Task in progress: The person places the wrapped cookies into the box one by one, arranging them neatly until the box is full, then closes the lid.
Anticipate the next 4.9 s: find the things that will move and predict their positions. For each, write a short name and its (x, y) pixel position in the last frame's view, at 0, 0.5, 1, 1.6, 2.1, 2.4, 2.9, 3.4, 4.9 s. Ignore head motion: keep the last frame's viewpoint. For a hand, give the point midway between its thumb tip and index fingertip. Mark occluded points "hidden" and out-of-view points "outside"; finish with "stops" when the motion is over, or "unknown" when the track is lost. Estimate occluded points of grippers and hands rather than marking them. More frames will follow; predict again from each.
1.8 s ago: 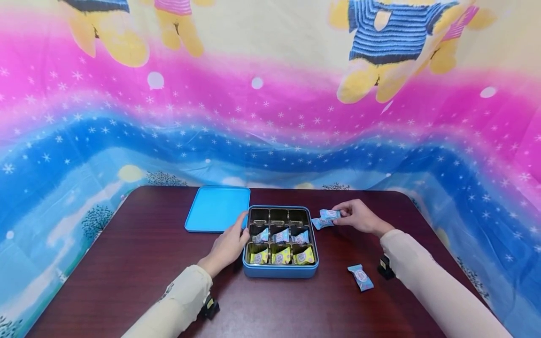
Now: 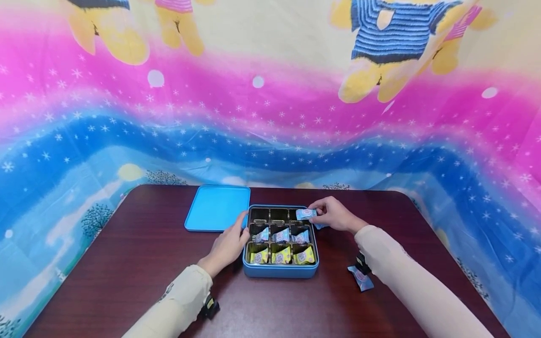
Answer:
right hand: (311, 216) (307, 217) (304, 217) (303, 217) (300, 218) (299, 219) (299, 215) (303, 214) (321, 230)

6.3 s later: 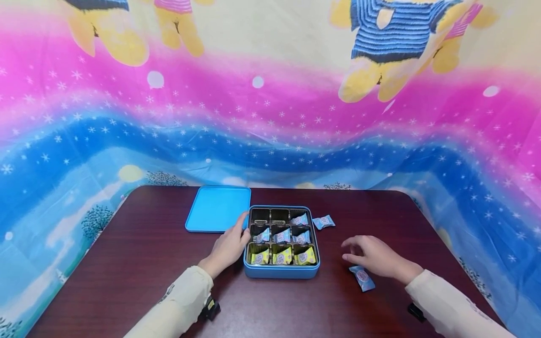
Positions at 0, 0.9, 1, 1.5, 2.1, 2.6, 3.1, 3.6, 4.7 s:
blue wrapped cookie: (363, 278) (361, 276) (360, 272) (361, 268) (362, 268) (361, 266) (360, 263) (359, 258) (348, 244)
right hand: (345, 253) (364, 277) (366, 278) (365, 271) (368, 268) (370, 268) (369, 266) (367, 263) (355, 250)

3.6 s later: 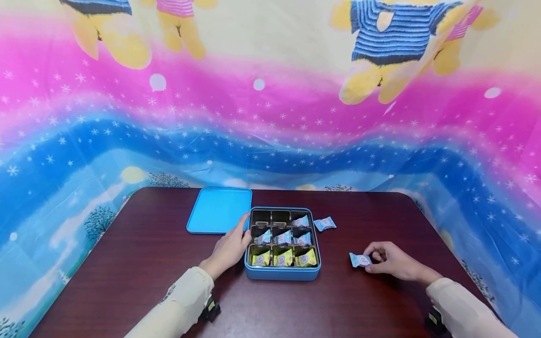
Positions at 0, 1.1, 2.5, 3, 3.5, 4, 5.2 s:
blue wrapped cookie: (360, 260) (349, 246) (333, 234) (326, 228) (319, 224) (313, 221) (298, 216)
right hand: (369, 264) (356, 252) (339, 237) (332, 232) (324, 227) (319, 225) (302, 219)

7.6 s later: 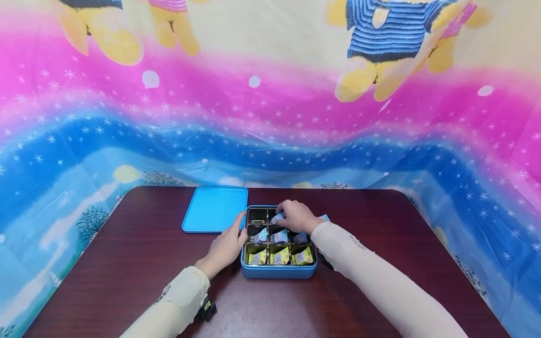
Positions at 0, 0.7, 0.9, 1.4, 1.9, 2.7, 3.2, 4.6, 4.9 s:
right hand: (278, 218) (276, 220) (277, 220) (282, 218) (288, 216) (300, 208) (310, 206) (325, 221) (326, 225)

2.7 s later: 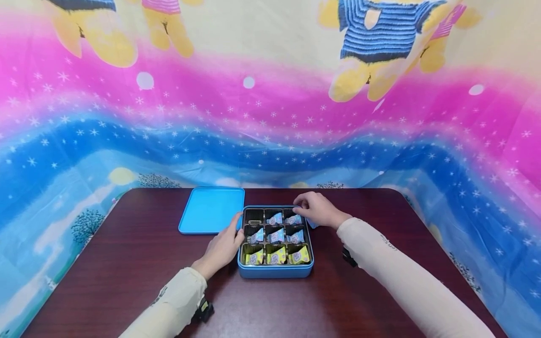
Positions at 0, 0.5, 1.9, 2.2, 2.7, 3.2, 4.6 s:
right hand: (296, 208) (306, 206) (321, 221) stops

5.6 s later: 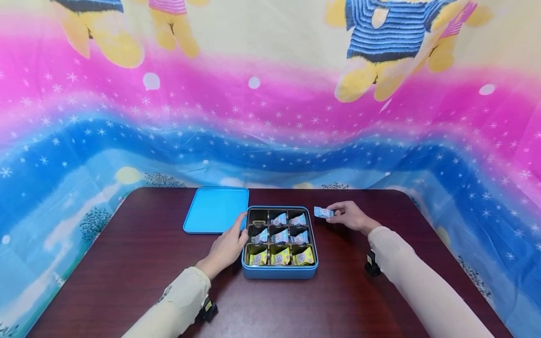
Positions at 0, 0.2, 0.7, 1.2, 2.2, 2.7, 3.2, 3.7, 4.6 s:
blue wrapped cookie: (324, 213) (324, 211) (324, 207) (322, 203) (310, 205) (306, 206) (301, 207) (297, 208) (289, 207)
right hand: (330, 216) (330, 214) (330, 211) (328, 206) (315, 208) (311, 209) (307, 210) (302, 211) (294, 210)

